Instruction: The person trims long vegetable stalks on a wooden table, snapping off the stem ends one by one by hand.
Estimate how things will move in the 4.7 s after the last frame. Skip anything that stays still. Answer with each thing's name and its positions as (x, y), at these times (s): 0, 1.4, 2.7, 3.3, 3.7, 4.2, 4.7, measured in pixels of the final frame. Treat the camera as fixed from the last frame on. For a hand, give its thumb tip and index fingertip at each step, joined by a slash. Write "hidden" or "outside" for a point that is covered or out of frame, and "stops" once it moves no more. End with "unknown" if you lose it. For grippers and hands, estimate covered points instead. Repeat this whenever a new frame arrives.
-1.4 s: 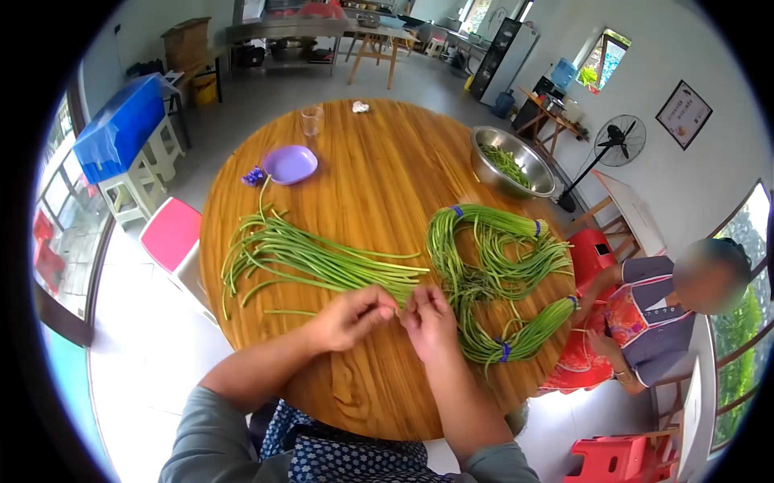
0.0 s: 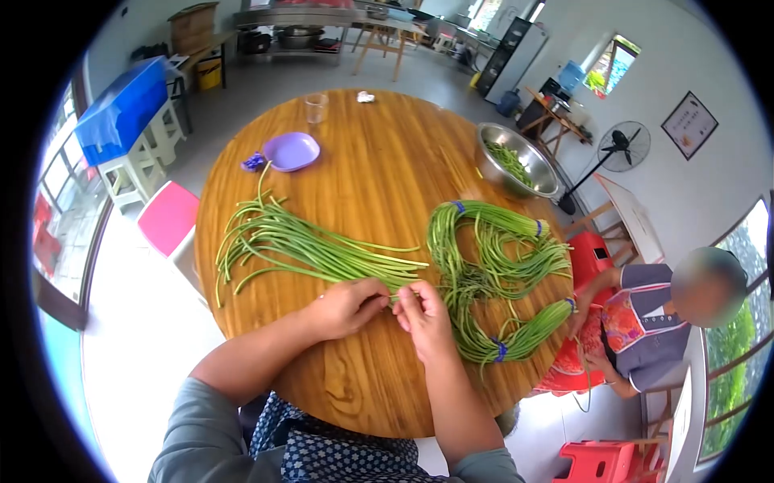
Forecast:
green garlic scape stalk: (351, 307) (328, 292) (337, 289) (377, 282) (382, 289) (384, 306) (376, 312)
left hand: (383, 303)/(383, 299) (375, 282)/(368, 280) (378, 287)/(389, 271) (406, 283)/(407, 275) (404, 293)/(402, 290) (399, 308)/(402, 304) (403, 304)/(398, 303)
right hand: (403, 289)/(399, 294) (398, 294)/(395, 286) (568, 412)/(569, 407) (412, 277)/(421, 278) (421, 286)/(425, 293) (422, 285)/(418, 296) (411, 293)/(414, 295)

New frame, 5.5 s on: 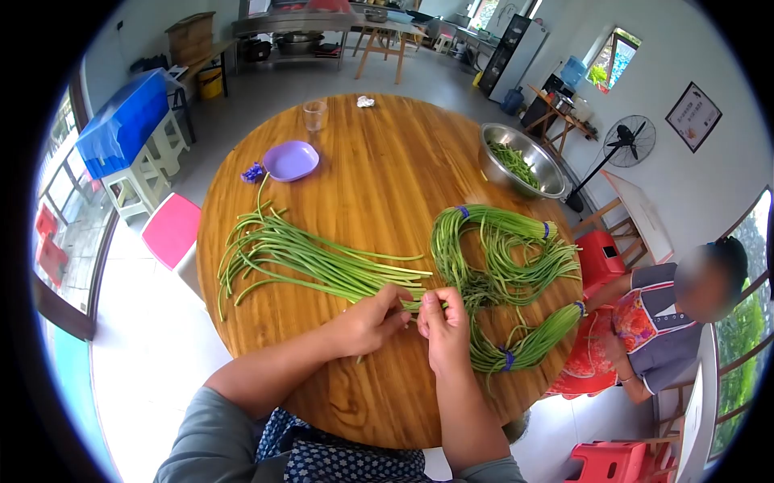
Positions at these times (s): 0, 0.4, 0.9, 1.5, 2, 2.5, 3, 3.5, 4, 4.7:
green garlic scape stalk: (393, 314) (410, 309) (419, 331) (414, 313) (414, 316) (419, 311) (427, 313) (412, 309) (418, 314) (419, 314)
left hand: (404, 312)/(408, 291) (405, 309)/(400, 313) (424, 350)/(430, 352) (406, 308)/(406, 305) (402, 326)/(410, 325) (412, 320)/(410, 317) (398, 295)/(410, 277) (406, 316)/(404, 319) (411, 325)/(412, 320) (405, 320)/(408, 315)
right hand: (422, 296)/(422, 302) (424, 295)/(427, 303) (423, 290)/(419, 295) (428, 293)/(428, 298) (424, 304)/(424, 309) (433, 291)/(433, 302) (449, 291)/(441, 298) (415, 298)/(418, 302) (422, 296)/(421, 303) (423, 298)/(423, 309)

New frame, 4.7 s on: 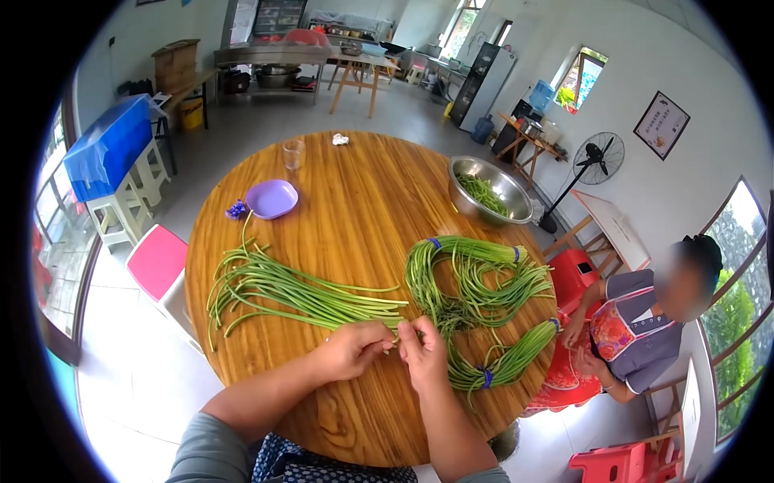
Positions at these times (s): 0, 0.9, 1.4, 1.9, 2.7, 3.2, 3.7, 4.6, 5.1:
green garlic scape stalk: (398, 339) (396, 345) (377, 344) (416, 344) (441, 334) (490, 310) hidden hidden hidden
left hand: (386, 345)/(388, 340) (370, 343)/(377, 340) (364, 334)/(364, 334) (363, 312)/(370, 313) (369, 316)/(369, 304) (369, 318)/(368, 305) (361, 313)/(359, 304) (373, 334)/(374, 326) (384, 338)/(383, 333)
right hand: (400, 324)/(401, 334) (382, 347)/(387, 346) (377, 343)/(381, 340) (417, 320)/(410, 322) (465, 307)/(448, 318) (515, 292)/(491, 288) (427, 284)/(418, 277) (394, 337)/(400, 324) (400, 334)/(404, 336)

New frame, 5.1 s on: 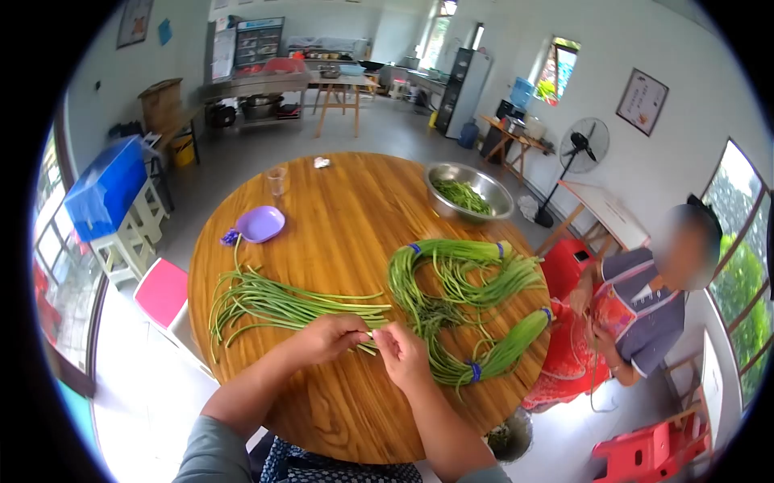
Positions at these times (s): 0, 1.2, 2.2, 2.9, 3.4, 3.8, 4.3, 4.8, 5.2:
long curved garlic scape stalk: (296, 328) (290, 347) (288, 350) (272, 342) (274, 338) (285, 338) (285, 341) stops
pale stalk end piece: hidden hidden hidden (356, 334) (493, 326) hidden hidden hidden hidden
left hand: (364, 337)/(363, 333) (371, 355)/(372, 350) (362, 341)/(363, 340) (340, 310)/(342, 314) (339, 314)/(338, 310) (348, 321)/(351, 312) (350, 329)/(354, 324) (355, 342)/(355, 335) (357, 351)/(358, 350)
right hand: (377, 332)/(382, 334) (381, 328)/(381, 333) (377, 332)/(380, 341) (371, 336)/(374, 343) (511, 343)/(516, 336) (566, 420)/(571, 420) (559, 407)/(565, 404) (369, 327)/(379, 337) (366, 334)/(367, 345)

